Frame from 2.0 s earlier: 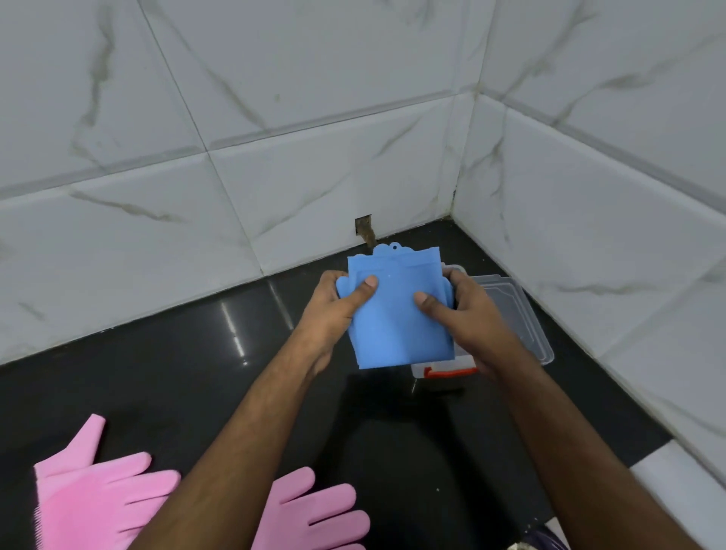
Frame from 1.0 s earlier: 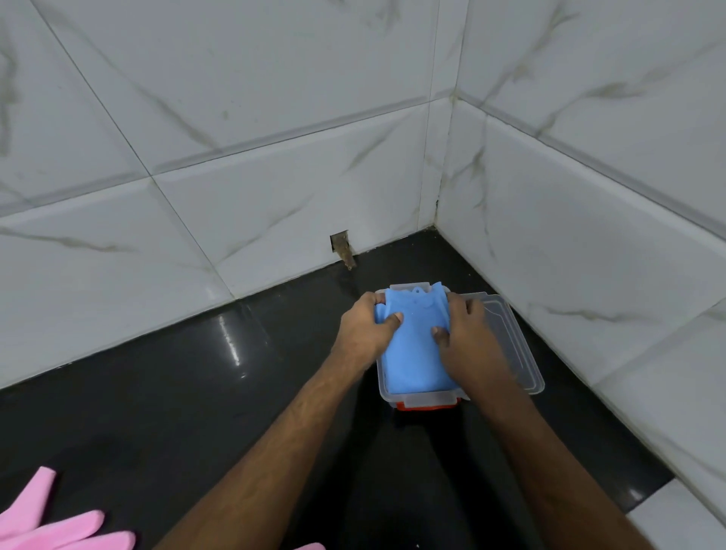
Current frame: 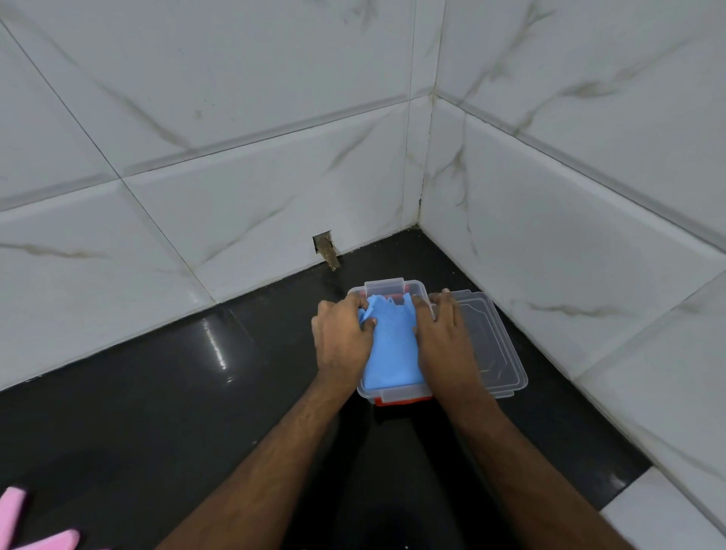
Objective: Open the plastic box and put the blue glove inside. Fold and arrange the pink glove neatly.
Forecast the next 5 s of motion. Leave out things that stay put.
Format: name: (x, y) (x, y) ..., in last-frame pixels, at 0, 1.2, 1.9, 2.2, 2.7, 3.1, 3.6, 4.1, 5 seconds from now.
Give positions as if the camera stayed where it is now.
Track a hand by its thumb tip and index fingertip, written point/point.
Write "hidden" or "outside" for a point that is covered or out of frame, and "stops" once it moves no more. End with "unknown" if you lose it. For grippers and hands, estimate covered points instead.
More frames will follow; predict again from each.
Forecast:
pink rubber glove: outside outside outside outside outside outside outside outside (265, 507)
left hand: (371, 315)/(367, 306) (389, 330)/(387, 313) (399, 356)/(377, 338) (379, 374)/(367, 343) (382, 367)/(377, 329) (371, 348)/(349, 295) (235, 425)/(198, 370) outside outside
right hand: (415, 329)/(416, 290) (412, 332)/(429, 319) (426, 363)/(402, 324) (415, 350)/(399, 309) (412, 347)/(400, 304) (379, 358)/(377, 298) (241, 431)/(234, 363) outside/(172, 533) (201, 519)/(203, 521)

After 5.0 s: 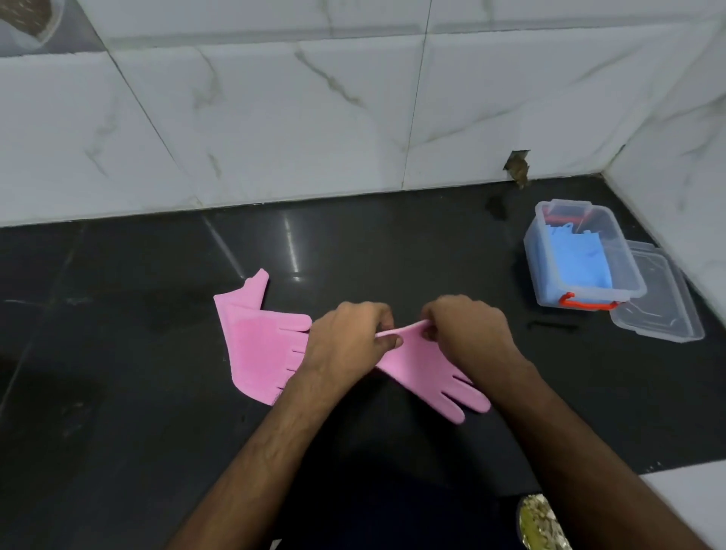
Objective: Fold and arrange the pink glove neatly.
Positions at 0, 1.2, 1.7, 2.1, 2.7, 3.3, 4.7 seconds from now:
pink rubber glove: (411, 358) (454, 341) (479, 384) stops
pink rubber glove: (256, 346) (256, 346) (261, 333) (269, 322) (363, 271) (398, 307) (438, 317)
left hand: (398, 336)/(385, 333) (418, 324)/(409, 310) (322, 358)/(283, 346) (305, 347)/(303, 348) (374, 265)/(353, 243) (363, 242)/(383, 255) (427, 283)/(430, 270)
right hand: (429, 324)/(426, 327) (436, 310)/(431, 294) (327, 343)/(319, 327) (317, 342)/(317, 324) (388, 204)/(358, 195) (434, 247)/(402, 253) (470, 295)/(473, 278)

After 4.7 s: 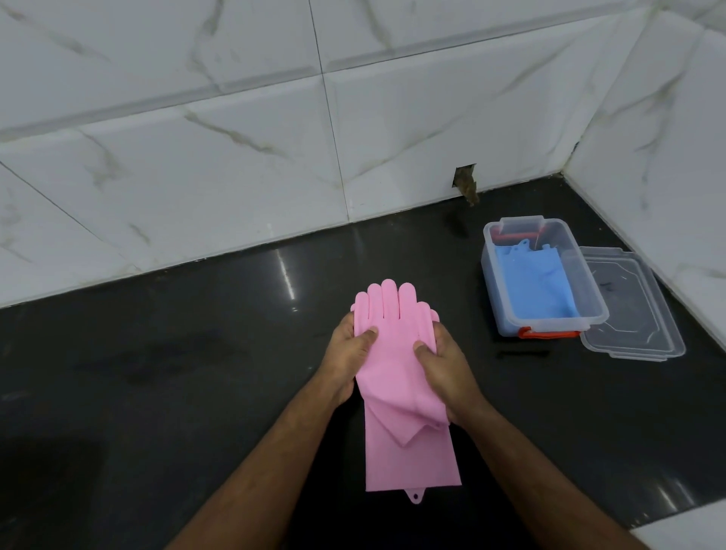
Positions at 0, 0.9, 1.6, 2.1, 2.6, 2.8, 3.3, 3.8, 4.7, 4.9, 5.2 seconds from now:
pink rubber glove: (411, 454) (411, 454) (411, 454) (411, 454) hidden hidden hidden hidden (400, 410) (407, 392) (407, 397)
pink rubber glove: (396, 363) (394, 373) (396, 397) (401, 398) (403, 401) (402, 399) (398, 397) (398, 394) (400, 386) (404, 372) (405, 381)
left hand: (375, 331)/(377, 316) (383, 377)/(358, 354) (387, 393)/(361, 360) (384, 409)/(368, 369) (393, 430)/(374, 390) (392, 421)/(372, 389) (365, 399)/(354, 399) (345, 428)/(364, 416) (358, 407)/(366, 407) (352, 405)/(362, 404) (363, 393)/(367, 405)
right hand: (420, 341)/(424, 318) (408, 413)/(433, 349) (429, 405)/(436, 376) (432, 415)/(448, 415) (445, 416)/(453, 420) (440, 415)/(452, 413) (441, 403)/(446, 399) (457, 434)/(439, 418) (450, 406)/(440, 404) (458, 400)/(444, 387) (452, 389)/(448, 394)

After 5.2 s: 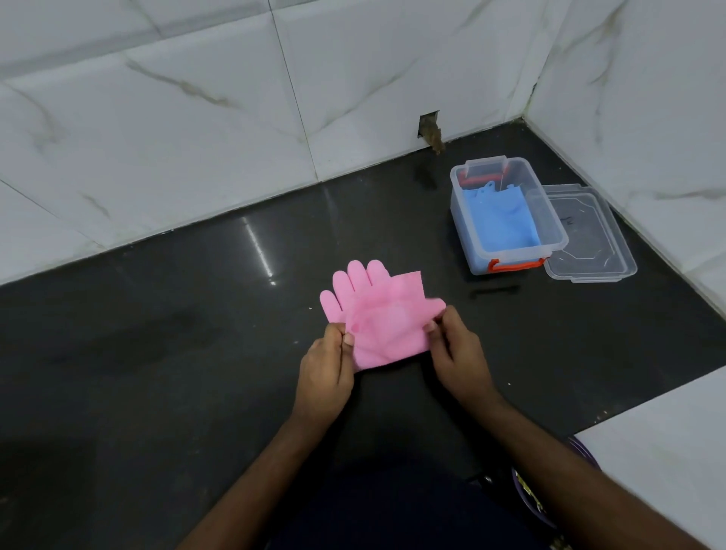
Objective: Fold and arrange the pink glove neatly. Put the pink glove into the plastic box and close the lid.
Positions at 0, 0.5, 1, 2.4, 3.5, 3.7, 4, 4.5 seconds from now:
pink rubber glove: (383, 315) (376, 329) (374, 330) (367, 316) (378, 314) (379, 313) (381, 309) (413, 261)
pink rubber glove: (383, 315) (377, 329) (374, 330) (368, 316) (379, 315) (379, 313) (382, 309) (411, 262)
left hand: (346, 335)/(350, 347) (369, 336)/(360, 331) (355, 339)/(357, 337) (344, 328)/(338, 336) (357, 309)/(349, 304) (361, 306)/(352, 297) (366, 293)/(366, 285) (387, 258)/(388, 243)
right hand: (430, 323)/(426, 328) (410, 310)/(414, 330) (400, 327)/(416, 333) (406, 307)/(408, 306) (395, 302)/(406, 296) (398, 305)/(403, 295) (405, 315)/(395, 289) (434, 267)/(437, 251)

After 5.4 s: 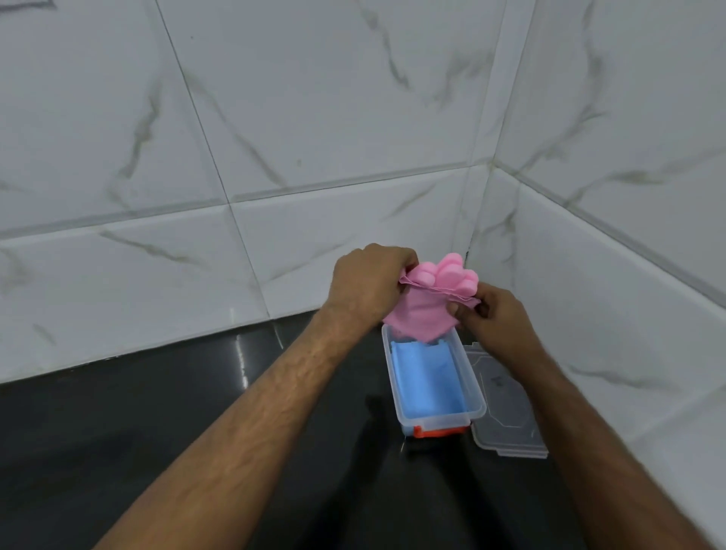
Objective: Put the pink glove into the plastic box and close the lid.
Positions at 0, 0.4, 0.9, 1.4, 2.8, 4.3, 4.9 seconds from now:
pink rubber glove: (431, 298) (428, 354) (434, 362) (433, 365) (424, 374) (429, 393) (427, 392)
pink rubber glove: (431, 298) (427, 354) (434, 362) (433, 366) (424, 374) (429, 394) (427, 392)
clear plastic box with red handles: (431, 379) (431, 379) (431, 379) (431, 379) (431, 379) (424, 392) (421, 392)
left hand: (397, 275)/(410, 270) (405, 372)/(408, 367) (411, 388)/(421, 379) (406, 387)/(413, 382) (437, 398)/(408, 340) (425, 414)/(402, 355) (436, 417)/(400, 356)
right hand: (450, 303)/(446, 293) (468, 362)/(458, 358) (461, 392)/(457, 368) (458, 384)/(447, 377) (429, 395)/(430, 336) (456, 412)/(429, 347) (449, 411)/(426, 351)

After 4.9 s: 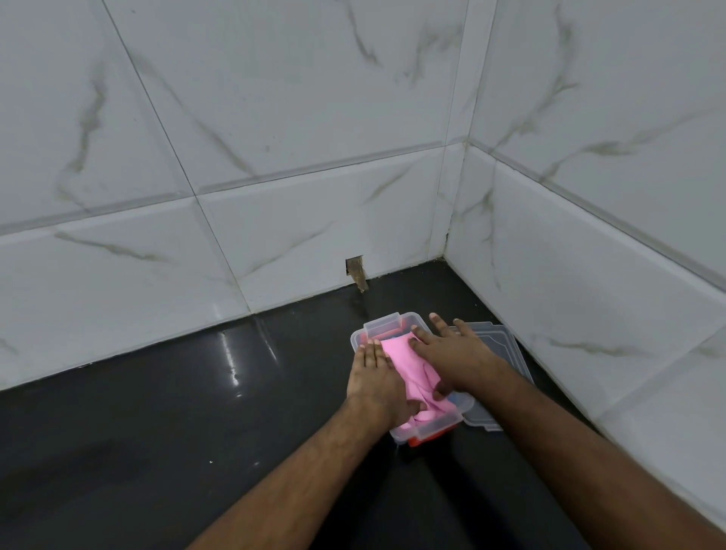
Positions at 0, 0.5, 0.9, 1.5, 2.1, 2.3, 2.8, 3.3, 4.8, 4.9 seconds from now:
pink rubber glove: (413, 376) (389, 368) (389, 368) (389, 368) (389, 368) (389, 368) (389, 368) (389, 368) (406, 371) (405, 372)
clear plastic lid: (497, 365) (497, 365) (497, 365) (492, 373) (479, 325) (470, 330) (413, 359) (407, 371) stops
left hand: (423, 400)/(385, 343) (446, 367)/(426, 326) (523, 400)/(502, 359) (481, 425)/(471, 408) (473, 306)/(482, 331) (436, 333)/(439, 328) (396, 344)/(376, 342) (380, 357)/(355, 343) (423, 413)/(407, 415) (422, 414)/(405, 414)
right hand: (435, 394)/(410, 336) (447, 369)/(451, 322) (520, 404)/(539, 363) (524, 402)/(536, 402) (483, 373)/(485, 356) (438, 398)/(440, 367) (446, 347)/(448, 345) (440, 351)/(447, 354) (446, 362)/(449, 370) (447, 366)/(446, 369)

